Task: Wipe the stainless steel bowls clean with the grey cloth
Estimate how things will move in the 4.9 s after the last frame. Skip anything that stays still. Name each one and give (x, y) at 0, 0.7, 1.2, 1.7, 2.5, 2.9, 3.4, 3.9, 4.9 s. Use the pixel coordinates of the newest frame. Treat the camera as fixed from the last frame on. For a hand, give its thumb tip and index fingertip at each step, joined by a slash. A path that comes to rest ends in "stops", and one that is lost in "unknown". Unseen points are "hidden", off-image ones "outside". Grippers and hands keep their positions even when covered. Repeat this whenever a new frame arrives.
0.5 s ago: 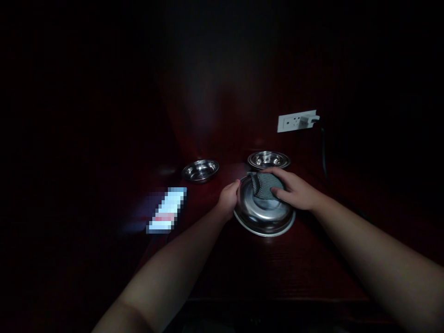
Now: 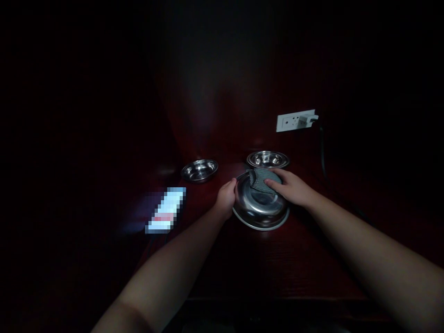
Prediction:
large stainless steel bowl: (262, 201) (261, 205) (261, 204) (260, 204) (262, 210) (263, 213) (262, 212) (264, 196) (263, 197)
grey cloth: (264, 180) (262, 188) (264, 186) (265, 183) (270, 190) (270, 190) (269, 189) (274, 178) (271, 180)
left hand: (238, 178)/(243, 182) (238, 179)/(244, 182) (239, 178)/(244, 183) (238, 179)/(243, 183) (242, 183)/(246, 187) (243, 183)/(247, 186) (242, 182)/(250, 186) (239, 181)/(250, 180) (239, 181)/(242, 183)
right hand: (265, 181)/(263, 174) (265, 197)/(260, 170) (266, 186)/(261, 171) (268, 179)/(261, 176) (266, 183)/(257, 182) (266, 184)/(257, 182) (265, 183)/(257, 179) (272, 172)/(268, 171) (269, 174)/(267, 173)

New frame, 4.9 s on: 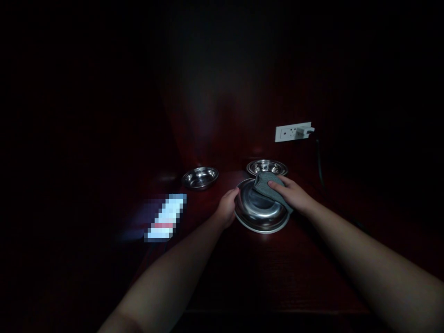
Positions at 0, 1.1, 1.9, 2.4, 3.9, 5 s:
left hand: (239, 189)/(242, 190) (239, 188)/(243, 191) (239, 188)/(244, 190) (240, 188)/(244, 190) (240, 188)/(245, 190) (248, 194)/(248, 189)

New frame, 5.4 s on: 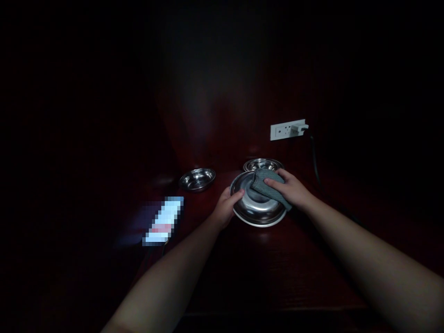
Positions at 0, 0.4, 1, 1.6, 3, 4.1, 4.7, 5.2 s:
left hand: (244, 191)/(244, 187) (245, 191)/(244, 187) (245, 194)/(244, 188) (247, 194)/(245, 190) (245, 193)/(245, 192) (234, 187)/(242, 185) (242, 191)/(241, 185) (242, 191)/(242, 186)

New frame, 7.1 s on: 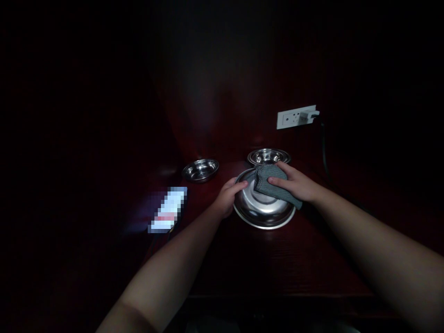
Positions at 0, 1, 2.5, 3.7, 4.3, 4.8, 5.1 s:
large stainless steel bowl: (264, 198) (262, 186) (259, 187) (262, 194) (261, 194) (260, 184) (259, 186)
grey cloth: (275, 183) (273, 175) (271, 177) (272, 181) (272, 181) (274, 173) (272, 176)
left hand: (249, 183)/(250, 179) (251, 188)/(246, 175) (250, 186)/(243, 173) (251, 185)/(248, 176) (252, 186)/(249, 177) (239, 178)/(244, 174) (242, 181)/(241, 174)
right hand: (269, 180)/(267, 173) (268, 174)/(273, 165) (272, 170)/(273, 166) (269, 174)/(270, 170) (269, 173)/(270, 171) (273, 166)/(275, 162) (270, 170)/(274, 164)

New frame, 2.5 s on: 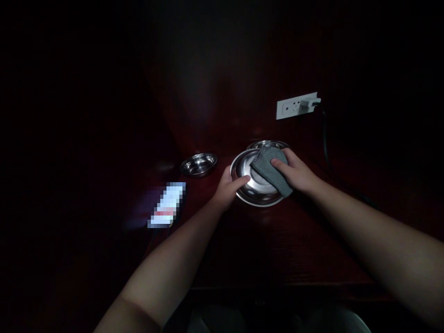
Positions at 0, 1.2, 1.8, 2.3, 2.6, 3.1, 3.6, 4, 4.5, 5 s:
left hand: (250, 178)/(243, 166) (251, 177)/(247, 168) (252, 178)/(248, 169) (238, 170)/(243, 166) (242, 173)/(241, 166) stops

